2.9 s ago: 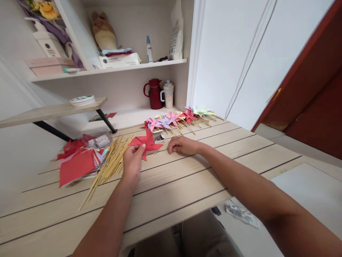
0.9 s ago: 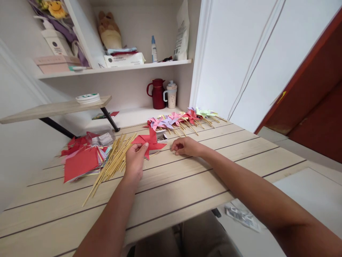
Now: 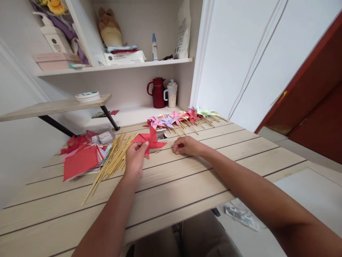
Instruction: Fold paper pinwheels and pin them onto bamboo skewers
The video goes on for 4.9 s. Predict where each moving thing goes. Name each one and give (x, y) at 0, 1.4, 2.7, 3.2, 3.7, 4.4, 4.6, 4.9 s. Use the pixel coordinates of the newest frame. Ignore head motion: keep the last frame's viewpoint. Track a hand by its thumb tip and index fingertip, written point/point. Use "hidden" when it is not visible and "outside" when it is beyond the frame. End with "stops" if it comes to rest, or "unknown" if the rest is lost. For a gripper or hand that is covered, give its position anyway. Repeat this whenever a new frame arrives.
red paper pinwheel: (150, 141) (157, 138) (160, 139) (161, 139) (162, 139) (164, 141) stops
left hand: (149, 142)/(148, 143) (157, 141)/(154, 140) (160, 143)/(159, 142) (162, 143)/(160, 141) (163, 143)/(161, 140) (163, 144)/(162, 145) stops
right hand: (178, 153)/(175, 153) (166, 144)/(167, 144) (165, 144)/(166, 146) (165, 143)/(167, 146) (166, 143)/(168, 146) (167, 142)/(168, 144) (166, 143)/(168, 144) (166, 143)/(171, 137)

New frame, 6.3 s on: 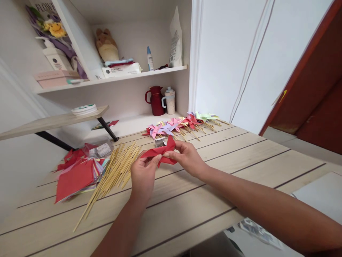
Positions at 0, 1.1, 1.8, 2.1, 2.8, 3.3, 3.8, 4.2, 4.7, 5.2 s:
red paper pinwheel: (162, 152) (162, 154) (168, 160) (170, 163) (172, 164) (171, 162) (170, 163) (165, 151) (170, 147) (174, 144)
left hand: (161, 154)/(160, 151) (161, 154)/(160, 152) (159, 160)/(164, 159) (158, 165)/(169, 164) (165, 163)/(170, 161) (161, 162)/(168, 160) (158, 161)/(167, 159) (161, 155)/(161, 153) (158, 152)/(161, 151) (148, 155)/(153, 160)
right hand: (163, 154)/(164, 153) (163, 153)/(166, 155) (168, 157)/(168, 156) (171, 158)/(170, 156) (174, 158)/(167, 161) (172, 155)/(168, 159) (172, 155)/(166, 159) (166, 151)/(167, 152) (168, 149)/(169, 149) (172, 144)/(176, 144)

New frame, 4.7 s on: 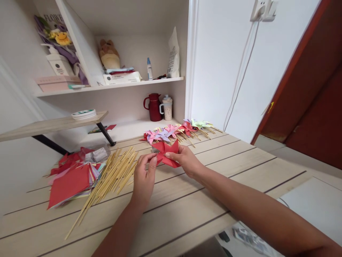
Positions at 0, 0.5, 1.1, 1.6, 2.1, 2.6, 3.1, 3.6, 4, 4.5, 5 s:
red paper pinwheel: (166, 153) (170, 150) (174, 146) (172, 148) (172, 147) (171, 146) (170, 149) (168, 153) (168, 174) (168, 175) (167, 179)
bamboo skewer: hidden hidden hidden hidden hidden hidden (113, 158) (137, 185) (139, 178) (142, 177) (143, 179)
left hand: (155, 158)/(158, 156) (145, 160)/(150, 166) (118, 172)/(125, 171) (115, 157)/(116, 157) (124, 154)/(121, 158) (123, 160)/(119, 160) (122, 150)/(121, 154) (145, 162)/(143, 166) (147, 166)/(151, 171) (150, 173)/(156, 166) (149, 175)/(155, 170)
right hand: (164, 155)/(165, 155) (169, 151)/(172, 150) (172, 146)/(172, 145) (170, 149)/(170, 148) (172, 146)/(172, 146) (170, 147)/(170, 147) (169, 150)/(168, 151) (168, 153)/(169, 154) (170, 168)/(164, 170) (172, 170)/(166, 170) (171, 173)/(164, 174)

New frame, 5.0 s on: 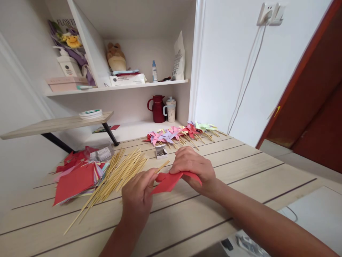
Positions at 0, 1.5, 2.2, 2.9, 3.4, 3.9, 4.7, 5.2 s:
bamboo skewer: (148, 180) (149, 179) (150, 183) (149, 184) (148, 184) (147, 186) (146, 189) (146, 190)
left hand: (154, 176)/(160, 171) (151, 179)/(160, 171) (157, 181)/(162, 175) (158, 181)/(161, 175) (155, 180)/(160, 173) (155, 181)/(160, 173) (155, 185)/(163, 175) (157, 184)/(165, 172)
right hand: (177, 175)/(170, 175) (176, 172)/(171, 173) (175, 175)/(169, 175) (175, 175)/(170, 175) (175, 175)/(170, 175) (174, 178)/(176, 162) (174, 178)/(172, 173) (176, 179)/(173, 174)

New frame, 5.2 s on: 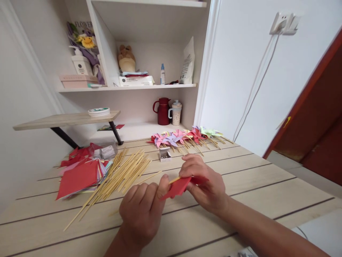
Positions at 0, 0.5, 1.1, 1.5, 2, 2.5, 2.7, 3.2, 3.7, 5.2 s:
red paper pinwheel: (181, 185) (174, 176) (176, 179) (184, 188) (184, 198) (175, 177) (162, 165) (168, 168) (171, 168) (178, 172)
bamboo skewer: (152, 193) (151, 187) (152, 190) (154, 194) (155, 197) (152, 188) (145, 188) (151, 187) (156, 187) (155, 186)
left hand: (163, 188)/(171, 176) (161, 179)/(167, 180) (163, 182)/(164, 186) (162, 189)/(166, 189) (166, 196)/(170, 181) (159, 183)/(165, 182) (153, 174)/(158, 177) (163, 178)/(165, 186) (167, 180)/(169, 187) (163, 181)/(166, 176)
right hand: (183, 184)/(181, 178) (176, 171)/(176, 170) (180, 175)/(179, 175) (185, 182)/(178, 182) (186, 184)/(180, 183) (179, 181)/(179, 163) (178, 167)/(182, 143) (171, 171)/(172, 148) (174, 166)/(172, 165) (176, 172)/(179, 164)

